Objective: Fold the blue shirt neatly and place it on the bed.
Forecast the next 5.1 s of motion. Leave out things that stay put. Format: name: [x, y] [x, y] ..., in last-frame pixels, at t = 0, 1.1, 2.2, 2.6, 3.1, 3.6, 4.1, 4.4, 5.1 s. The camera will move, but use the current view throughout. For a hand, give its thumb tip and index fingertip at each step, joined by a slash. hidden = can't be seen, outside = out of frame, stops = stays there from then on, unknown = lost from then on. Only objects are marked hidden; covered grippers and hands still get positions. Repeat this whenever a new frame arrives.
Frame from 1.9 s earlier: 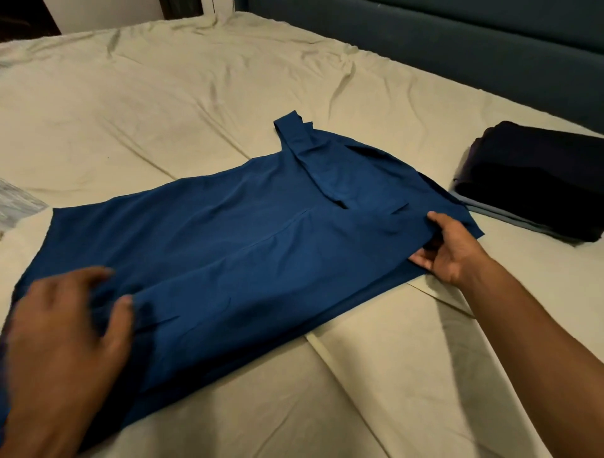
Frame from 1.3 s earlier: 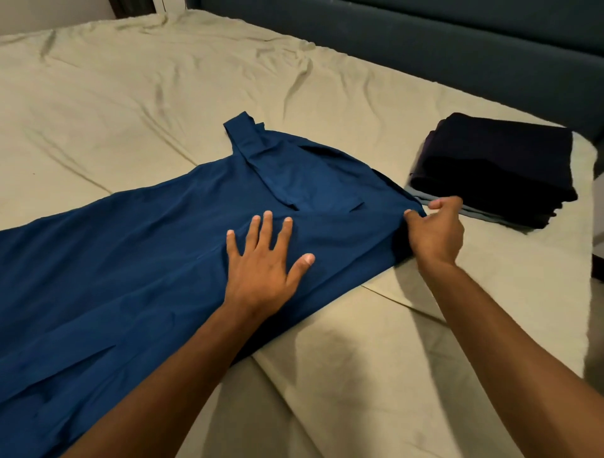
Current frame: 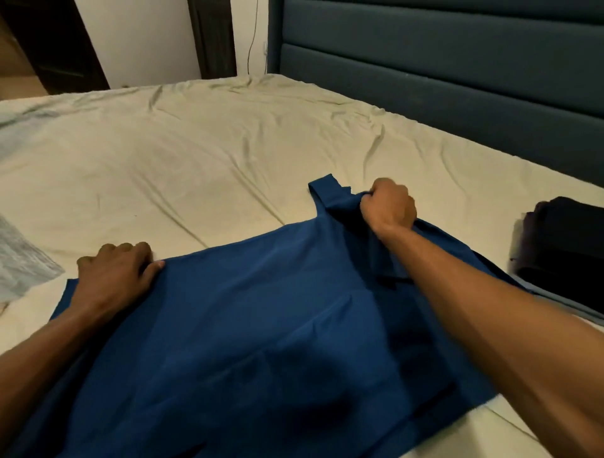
blue button-up shirt: [278, 326] [272, 343] [281, 408] [276, 393] [276, 410] [286, 408] [302, 366] [326, 361] [323, 354]
left hand: [159, 259]/[142, 270] [78, 284]/[56, 288] outside [52, 347]/[42, 373] [122, 424]/[128, 373] outside/[166, 368] [362, 253]/[348, 252] [375, 242]/[368, 230] [385, 294]/[390, 284]
right hand: [378, 199]/[375, 200] [320, 228]/[314, 217] [345, 326]/[345, 304] [311, 339]/[293, 329] [298, 361]/[281, 351] [292, 368]/[290, 342] [423, 228]/[430, 211] [461, 235]/[457, 225] [492, 254]/[485, 257]

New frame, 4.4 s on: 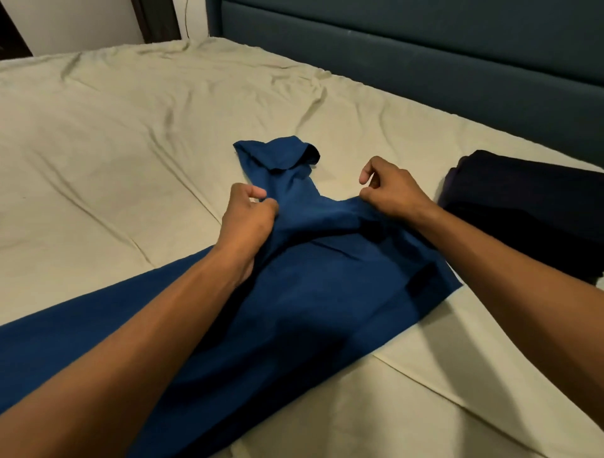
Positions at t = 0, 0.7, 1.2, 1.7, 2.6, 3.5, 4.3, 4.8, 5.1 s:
blue button-up shirt: [226, 330] [227, 324] [224, 327] [225, 330] [217, 333] [162, 362] [185, 345] [181, 353] [194, 346]
left hand: [272, 205]/[265, 194] [287, 258]/[292, 247] [283, 255]/[294, 240] [283, 229]/[285, 230] [289, 174]/[324, 162] unknown
right hand: [367, 192]/[365, 183] [403, 210]/[398, 214] [370, 225]/[376, 225] [353, 206]/[350, 201] [351, 211]/[333, 221] [372, 361]/[359, 352] [362, 281]/[372, 313] [296, 260]/[283, 245] [273, 267]/[261, 242]

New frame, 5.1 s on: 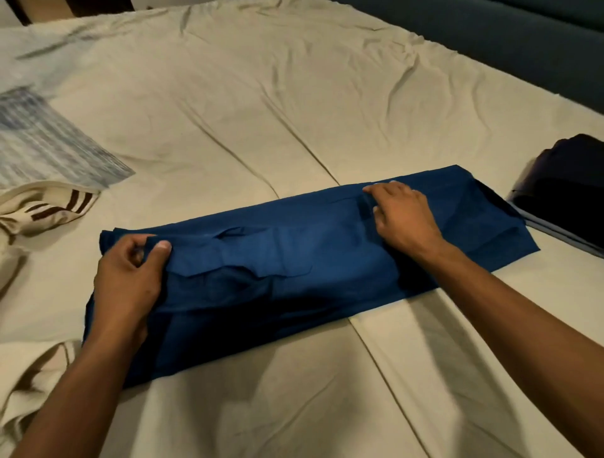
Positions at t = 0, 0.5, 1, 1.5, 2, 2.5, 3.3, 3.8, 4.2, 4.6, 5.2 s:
blue button-up shirt: [307, 260] [320, 261] [304, 262] [303, 261] [311, 258] [311, 258] [311, 258] [311, 258] [302, 264] [314, 257] [316, 259]
left hand: [167, 239]/[167, 240] [174, 258]/[161, 242] [213, 247]/[211, 232] [224, 205]/[204, 229] [247, 268]/[234, 240] [332, 248]/[308, 209] [213, 271]/[189, 234] [120, 223]/[112, 215] [119, 223]/[104, 246] [176, 274]/[135, 275] [177, 246]/[179, 246]
right hand: [382, 209]/[371, 189] [260, 287]/[260, 262] [328, 223]/[328, 210] [400, 171]/[404, 170] [380, 218]/[379, 196] [391, 211]/[390, 187] [295, 232]/[298, 203] [214, 276]/[218, 240] [200, 284]/[208, 244] [250, 251]/[259, 218] [279, 234]/[281, 209]

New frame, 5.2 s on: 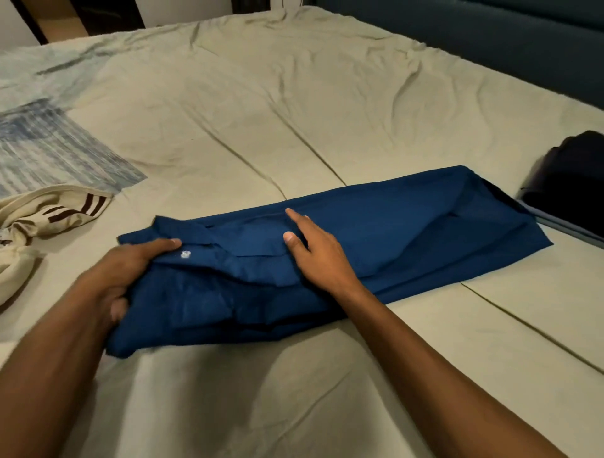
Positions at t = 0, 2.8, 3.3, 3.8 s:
blue button-up shirt: [326, 255] hidden [423, 216] [415, 232]

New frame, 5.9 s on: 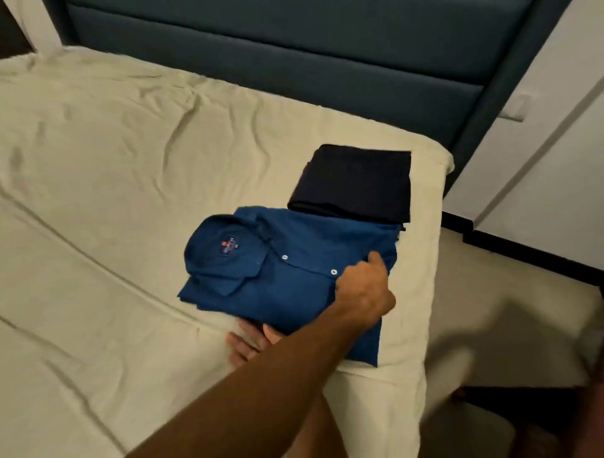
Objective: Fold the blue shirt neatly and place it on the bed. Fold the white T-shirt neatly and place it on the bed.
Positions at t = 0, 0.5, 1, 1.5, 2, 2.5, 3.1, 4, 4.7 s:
blue button-up shirt: [297, 274] [307, 277] [306, 290] [310, 293] stops
left hand: [376, 292]/[370, 267] [246, 271]/[229, 267] [214, 262]/[198, 270] [316, 349]/[321, 302] [208, 315]/[190, 288] [184, 299]/[182, 310] [186, 309]/[181, 302] unknown

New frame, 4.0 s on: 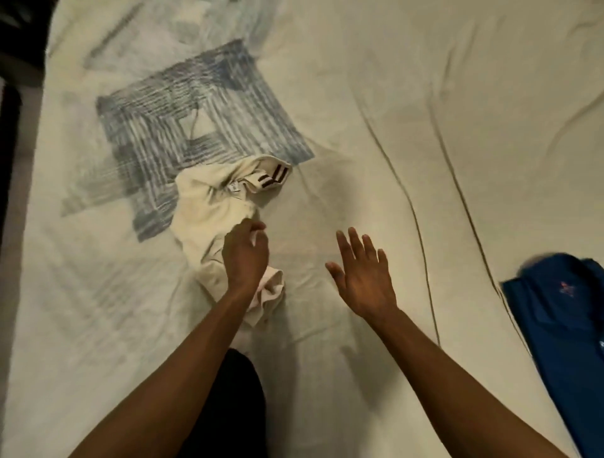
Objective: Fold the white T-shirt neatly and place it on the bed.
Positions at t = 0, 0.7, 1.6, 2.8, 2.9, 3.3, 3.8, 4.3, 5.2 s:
off-white sleeveless T-shirt: [222, 227] [280, 238] [385, 301] [437, 268] [436, 272] [425, 279] [418, 310] [422, 323] [419, 319]
left hand: [260, 233]/[263, 227] [346, 272]/[343, 260] [386, 231]/[371, 219] [336, 273]/[338, 271] [328, 279]/[330, 281] [384, 339]/[347, 338] [349, 434]/[332, 422] [344, 242]/[335, 241] [318, 304]/[313, 298]
right hand: [330, 261]/[341, 235] [322, 217]/[319, 227] [479, 317]/[474, 306] [505, 328]/[504, 325] [503, 338]/[499, 348] [475, 387]/[474, 380] [527, 429]/[539, 430] [348, 388]/[363, 377] [340, 435]/[346, 427]

